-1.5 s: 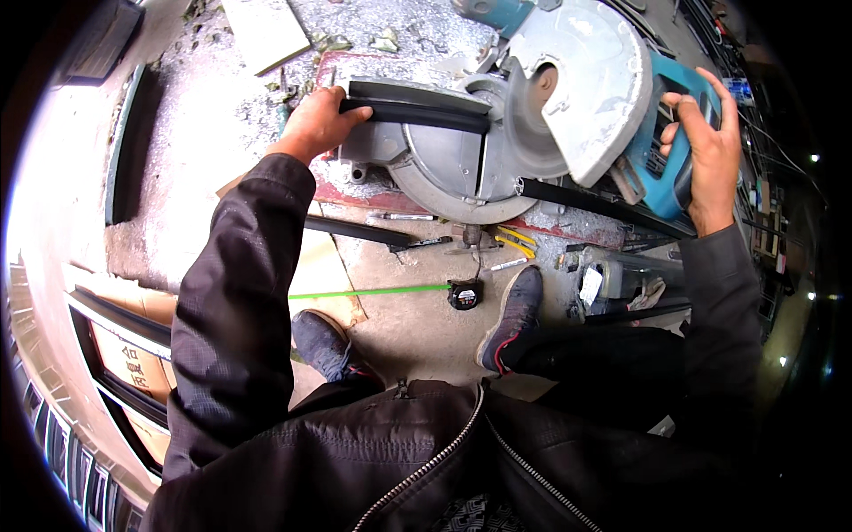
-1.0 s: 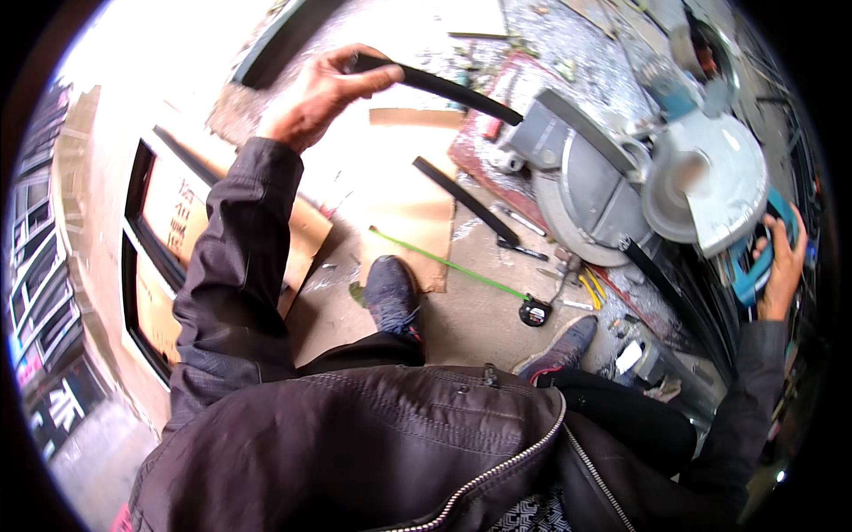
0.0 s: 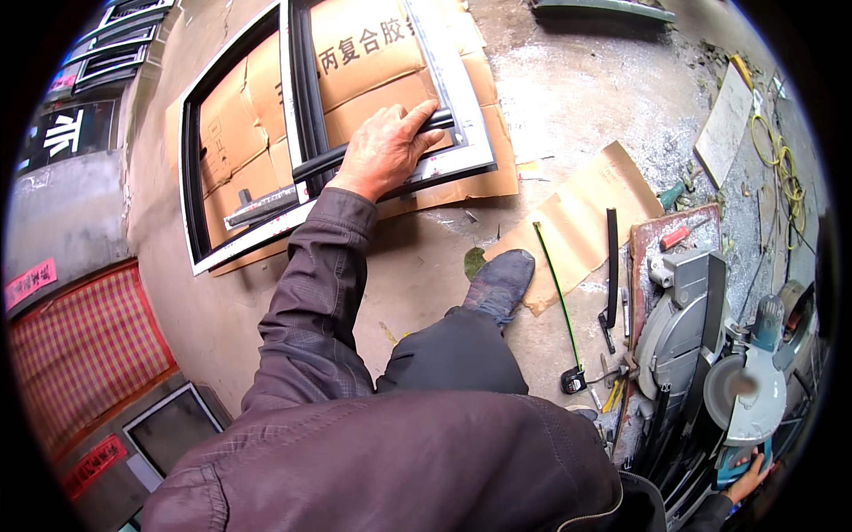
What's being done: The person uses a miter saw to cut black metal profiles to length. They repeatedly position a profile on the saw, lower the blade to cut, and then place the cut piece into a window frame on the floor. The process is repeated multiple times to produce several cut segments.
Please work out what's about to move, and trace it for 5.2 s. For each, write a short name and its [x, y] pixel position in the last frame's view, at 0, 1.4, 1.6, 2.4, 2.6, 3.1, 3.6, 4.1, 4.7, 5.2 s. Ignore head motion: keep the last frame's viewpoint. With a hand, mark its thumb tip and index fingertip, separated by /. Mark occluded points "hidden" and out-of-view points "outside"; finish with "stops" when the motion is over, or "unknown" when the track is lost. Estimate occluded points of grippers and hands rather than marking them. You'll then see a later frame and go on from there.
short black metal profile: [373, 144] [391, 143] [393, 153] [398, 161] [398, 161] [384, 169] stops
left hand: [435, 135]/[430, 109] [436, 124]/[419, 133] [441, 133]/[423, 141] [440, 186]/[418, 158] [438, 184]/[418, 158] [406, 191]/[376, 176] [401, 190]/[375, 173] [394, 192]/[378, 170] [398, 187]/[379, 170] [372, 153]/[366, 178]

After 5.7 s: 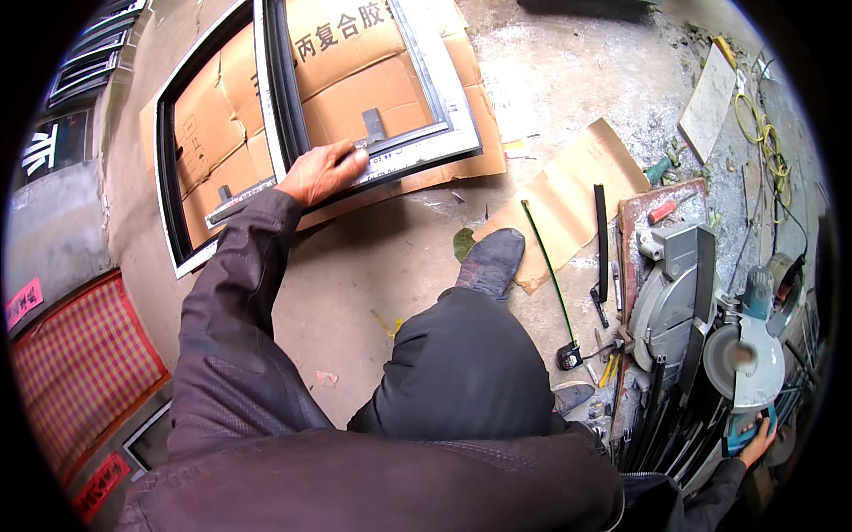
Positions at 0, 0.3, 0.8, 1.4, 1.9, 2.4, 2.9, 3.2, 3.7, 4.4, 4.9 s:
short black metal profile: [377, 146] [375, 148] [374, 149] [369, 152] [365, 159] [352, 162] [325, 207] [309, 261] [294, 276] [268, 294] [259, 297]
black and white window frame: [274, 101] [274, 101] [274, 101] [274, 101] [267, 85] [253, 84] [242, 110] [235, 145] [240, 140] [242, 149] [233, 153]
miter saw with teal handle: [752, 358] [753, 358] [754, 356] [756, 358] [751, 358] [743, 350] [753, 349] [760, 344] [756, 351] [757, 347] [760, 342]
left hand: [365, 160]/[351, 159] [366, 197]/[349, 162] [377, 179]/[352, 152] [437, 162]/[387, 149] [455, 142]/[416, 140] [471, 130]/[426, 142] [431, 195]/[395, 199] [403, 272]/[376, 266] [394, 246]/[361, 234] [381, 242]/[363, 229] [377, 254]/[358, 236]
right hand: [768, 416]/[774, 413] [770, 417]/[775, 412] [771, 414]/[774, 410] [774, 413]/[776, 409] [773, 413]/[777, 408] [769, 404]/[773, 399] [773, 403]/[776, 399] [780, 402]/[782, 399] [775, 405]/[777, 400] [778, 400]/[780, 396] [782, 395]/[783, 391]

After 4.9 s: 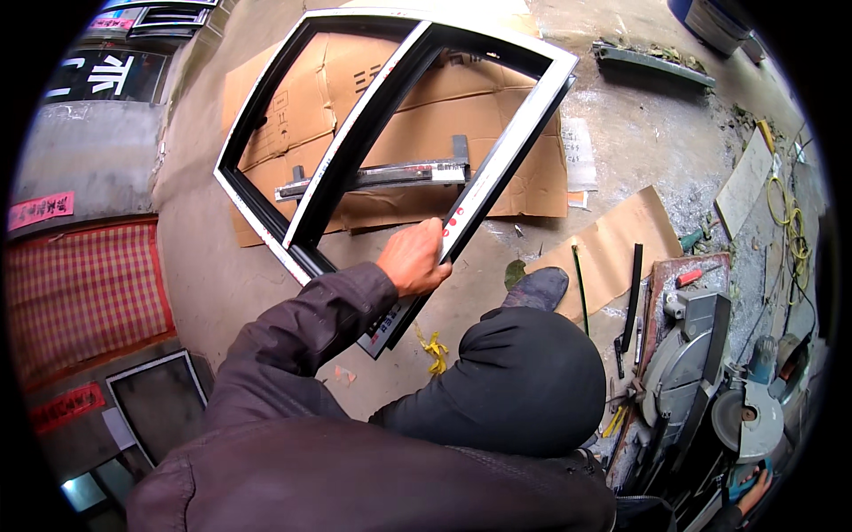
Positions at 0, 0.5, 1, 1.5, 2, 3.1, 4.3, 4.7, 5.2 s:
short black metal profile: [635, 298] [635, 298] [635, 298] [635, 298] [635, 298] [635, 298] [638, 299] [647, 305] [664, 236]
black and white window frame: [349, 130] [353, 67] [360, 95] [354, 64] [360, 89] [357, 96] [346, 98] stops
miter saw with teal handle: [756, 416] [755, 418] [754, 421] [751, 421] [751, 418] [756, 430] stops
left hand: [444, 261]/[431, 241] [449, 159]/[434, 137] [371, 244]/[365, 225] [377, 188]/[371, 167] [368, 233]/[363, 215] [397, 214]/[383, 202] [628, 293]/[633, 291] [631, 298]/[635, 294] [630, 250]/[633, 234]

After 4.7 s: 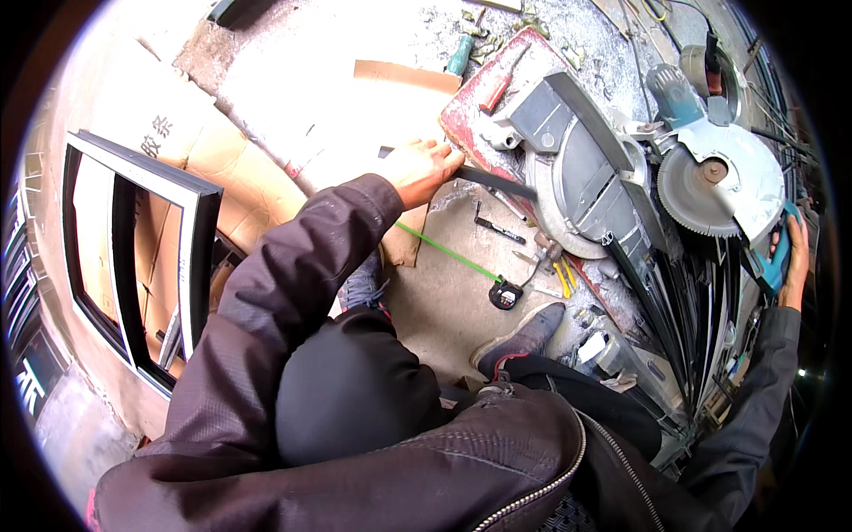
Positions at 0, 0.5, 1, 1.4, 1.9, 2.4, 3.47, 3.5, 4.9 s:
short black metal profile: [459, 170] [342, 121] [152, 200] [142, 215] [146, 215] [153, 225] [163, 190] [164, 191] [152, 211]
left hand: [446, 173]/[447, 165] [353, 161]/[343, 142] [161, 204]/[148, 181] [149, 221]/[136, 208] [152, 222]/[136, 198] [153, 199]/[153, 198] [143, 172]/[160, 178] [143, 172]/[160, 178] [144, 178]/[154, 189]

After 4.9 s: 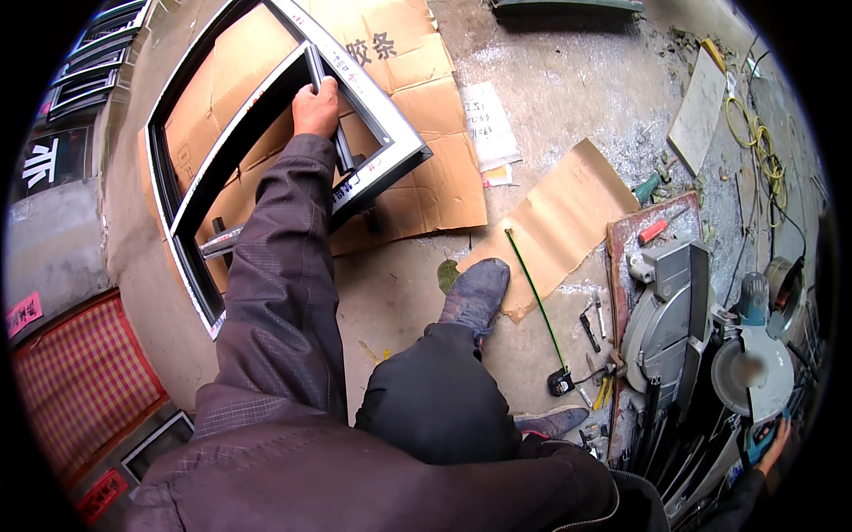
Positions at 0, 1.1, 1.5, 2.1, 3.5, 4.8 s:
short black metal profile: [329, 112] [320, 115] [395, 103] [658, 247] [667, 287] [679, 278]
miter saw with teal handle: [763, 370] [759, 369] [756, 372] [749, 373] [749, 375] [738, 378]
left hand: [332, 75]/[332, 93] [321, 80]/[327, 94] [409, 61]/[398, 48] [638, 269]/[661, 229] [657, 304]/[674, 303] [675, 254]/[675, 219]

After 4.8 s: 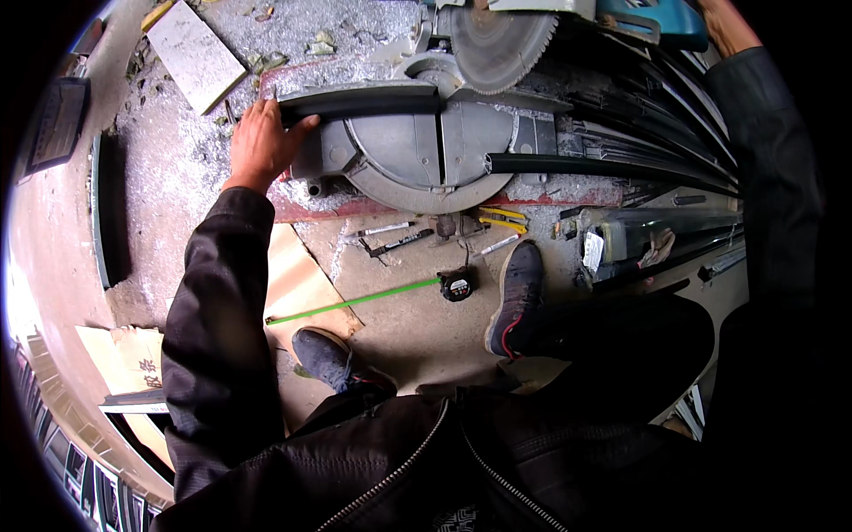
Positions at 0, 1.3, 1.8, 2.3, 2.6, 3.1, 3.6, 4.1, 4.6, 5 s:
miter saw with teal handle: [519, 16] [504, 98] [503, 103] [504, 103] [504, 101] [509, 88] [511, 84] [508, 86] [506, 90] [504, 92]
right hand: outside [620, 140]/[651, 94] [613, 153]/[646, 109] [610, 153]/[649, 108] [612, 150]/[650, 107] [635, 112]/[657, 69] [637, 104]/[657, 62] [631, 113]/[654, 72] [627, 124]/[652, 80] [622, 133]/[651, 89]

